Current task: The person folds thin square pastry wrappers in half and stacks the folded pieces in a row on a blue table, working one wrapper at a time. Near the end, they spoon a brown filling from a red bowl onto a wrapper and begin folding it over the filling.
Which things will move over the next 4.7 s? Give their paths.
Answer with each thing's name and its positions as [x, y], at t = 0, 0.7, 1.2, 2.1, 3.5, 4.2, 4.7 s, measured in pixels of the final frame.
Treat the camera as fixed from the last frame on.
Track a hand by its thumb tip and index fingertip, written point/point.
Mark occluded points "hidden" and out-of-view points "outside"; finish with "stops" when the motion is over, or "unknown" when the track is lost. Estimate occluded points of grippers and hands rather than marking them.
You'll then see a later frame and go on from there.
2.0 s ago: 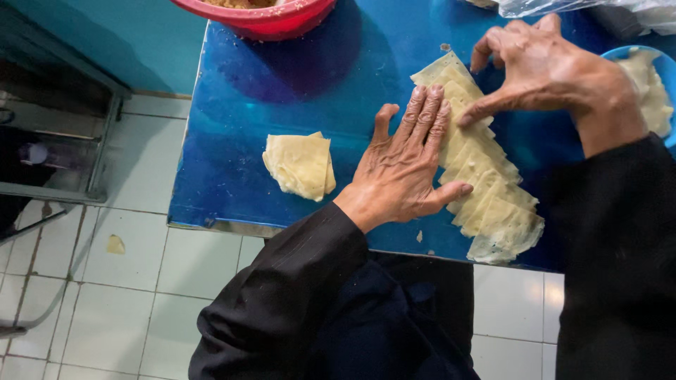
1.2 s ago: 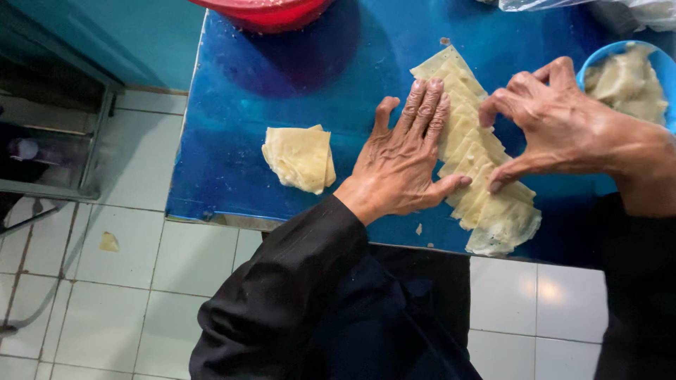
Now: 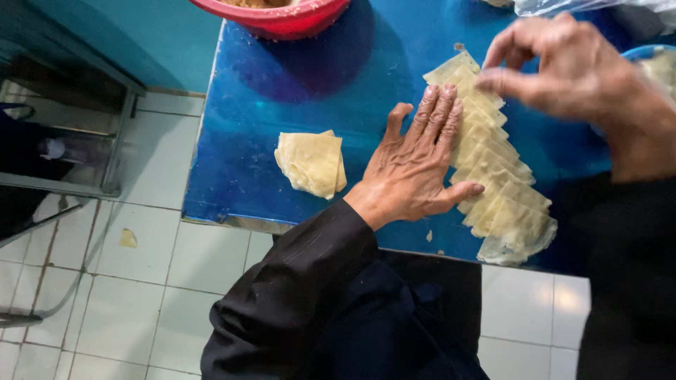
thin pastry wrapper: [518, 235] [518, 235] [518, 235] [517, 246] [508, 247] [524, 236] [543, 183]
left hand: [479, 184]/[453, 101] [489, 215]/[455, 100] [484, 217]/[453, 101] [478, 293]/[491, 245] [467, 281]/[502, 215] [488, 236]/[491, 240] [514, 174]/[519, 168]
right hand: [491, 85]/[504, 67] [508, 188]/[528, 158] [541, 232]/[505, 209] [553, 230]/[520, 215] [510, 265]/[513, 251] [541, 229]/[551, 224] [563, 172]/[573, 173]

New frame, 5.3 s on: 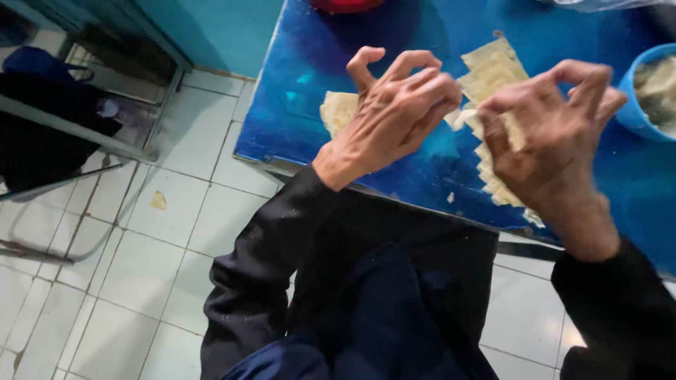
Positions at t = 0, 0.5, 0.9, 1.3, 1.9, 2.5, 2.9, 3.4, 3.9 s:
thin pastry wrapper: [465, 118] [417, 170] [419, 172] stops
red plastic bowl of filling: [346, 4] [346, 4] [346, 4] [346, 4] [346, 4] outside outside outside [334, 26]
pale plastic spoon: hidden hidden hidden hidden outside outside [360, 1] outside outside
small stack of pastry wrappers: [338, 111] [338, 111] [358, 118] [354, 116] [328, 93] [315, 95] stops
left hand: [448, 104]/[449, 102] [383, 186]/[378, 173] [379, 145]/[376, 96] [368, 147]/[374, 83] [348, 99]/[350, 40] outside [328, 39]/[314, 9] [318, 50]/outside [351, 118]/[339, 93]
right hand: [491, 125]/[495, 116] [434, 201]/[437, 198] [443, 207]/[441, 195] [441, 203]/[448, 193] [485, 161]/[502, 148] outside outside outside outside

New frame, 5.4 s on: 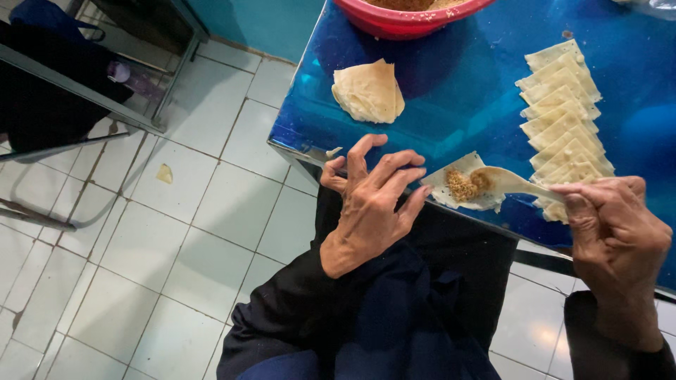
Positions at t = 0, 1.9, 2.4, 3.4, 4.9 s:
thin pastry wrapper: [463, 185] [469, 186] [479, 188] [474, 187] [473, 178]
pale plastic spoon: [513, 185] [430, 2] [422, 8] stops
left hand: [426, 190]/[419, 179] [432, 188]/[438, 181] [453, 198]/[458, 186] [456, 204]/[453, 201] [459, 190]/[459, 180]
right hand: [563, 196]/[559, 194] outside [508, 212]/[520, 190] [485, 218]/[486, 200] [491, 196]/[479, 176]

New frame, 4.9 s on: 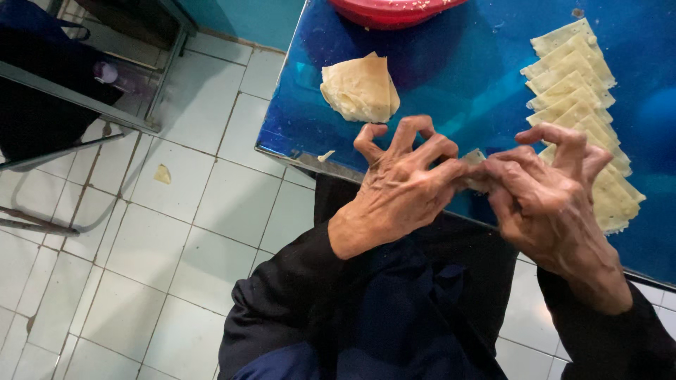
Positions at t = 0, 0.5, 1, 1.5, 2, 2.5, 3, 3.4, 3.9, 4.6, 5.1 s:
thin pastry wrapper: [473, 171] [473, 165] [475, 165] [474, 166] [468, 150] [474, 133] [403, 230] hidden hidden hidden hidden
thin pastry wrapper: [615, 203] [615, 203] [615, 203] [615, 203] [615, 203] [615, 203] [615, 203] [615, 203] [615, 203] [589, 200] [603, 181]
left hand: [458, 186]/[458, 175] [461, 176]/[464, 168] [460, 169]/[461, 167] [462, 166]/[469, 157] [452, 166]/[465, 119] [403, 185]/[398, 148] [379, 242]/[380, 223] [382, 252]/[383, 228] [441, 303]/[452, 284] [529, 232]/[591, 191] [535, 233]/[595, 182]
right hand: [492, 189]/[479, 170] [476, 185]/[480, 168] [481, 185]/[486, 172] [479, 176]/[492, 165] [479, 182]/[496, 148] [493, 154]/[500, 134] [412, 235]/[403, 229] [412, 168]/[414, 161] [576, 278]/[585, 282] [601, 236]/[610, 216] [660, 183]/[666, 178]

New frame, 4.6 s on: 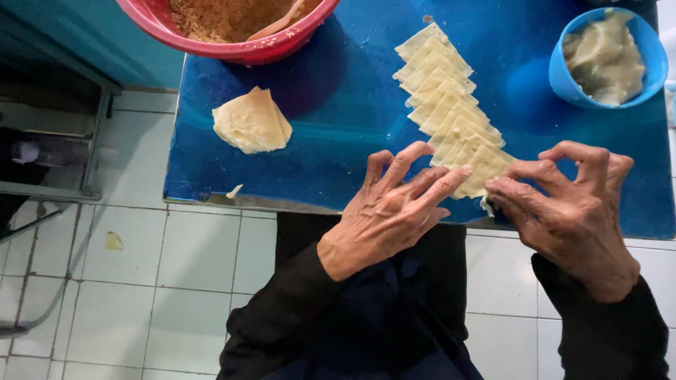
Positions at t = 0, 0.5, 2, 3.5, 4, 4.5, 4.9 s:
thin pastry wrapper: [486, 172] [497, 152] [390, 156] [387, 165] stops
pale plastic spoon: [281, 23] [281, 23] [278, 9] [376, 75] [396, 158] [397, 165] [393, 168]
left hand: [438, 214]/[467, 168] [442, 214]/[465, 159] [347, 180]/[345, 168] [347, 188]/[337, 170] stops
right hand: [496, 202]/[495, 184] [526, 146]/[530, 140] outside [448, 44]/[437, 47] [441, 148]/[440, 146] [452, 173]/[442, 160] [454, 178]/[439, 166]

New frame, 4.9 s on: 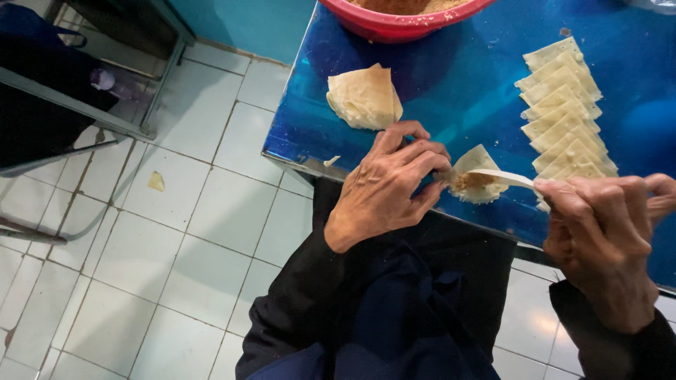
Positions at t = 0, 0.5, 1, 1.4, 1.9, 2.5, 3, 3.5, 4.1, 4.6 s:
thin pastry wrapper: [475, 177] [477, 177] [476, 173] [478, 176] [479, 176] [473, 176] [472, 170] [472, 162] [476, 161] [478, 161]
pale plastic spoon: [504, 177] [539, 154] outside [417, 4] [417, 4] [417, 4] [417, 4] [417, 4] hidden hidden
left hand: [441, 185]/[441, 169] [442, 186]/[444, 171] [444, 184]/[451, 166] [451, 194]/[458, 171] [448, 193]/[457, 178] [453, 196]/[460, 184] [456, 191]/[460, 179] [453, 178]/[465, 167] [464, 178]/[467, 166] [465, 173]/[471, 158]
right hand: [552, 204]/[543, 187] [597, 179]/[590, 169] outside [527, 177]/[528, 163] [507, 192]/[513, 181] [489, 197]/[482, 183] [476, 192]/[481, 179] [480, 187]/[478, 168] [479, 181]/[481, 160] [487, 168]/[490, 155]

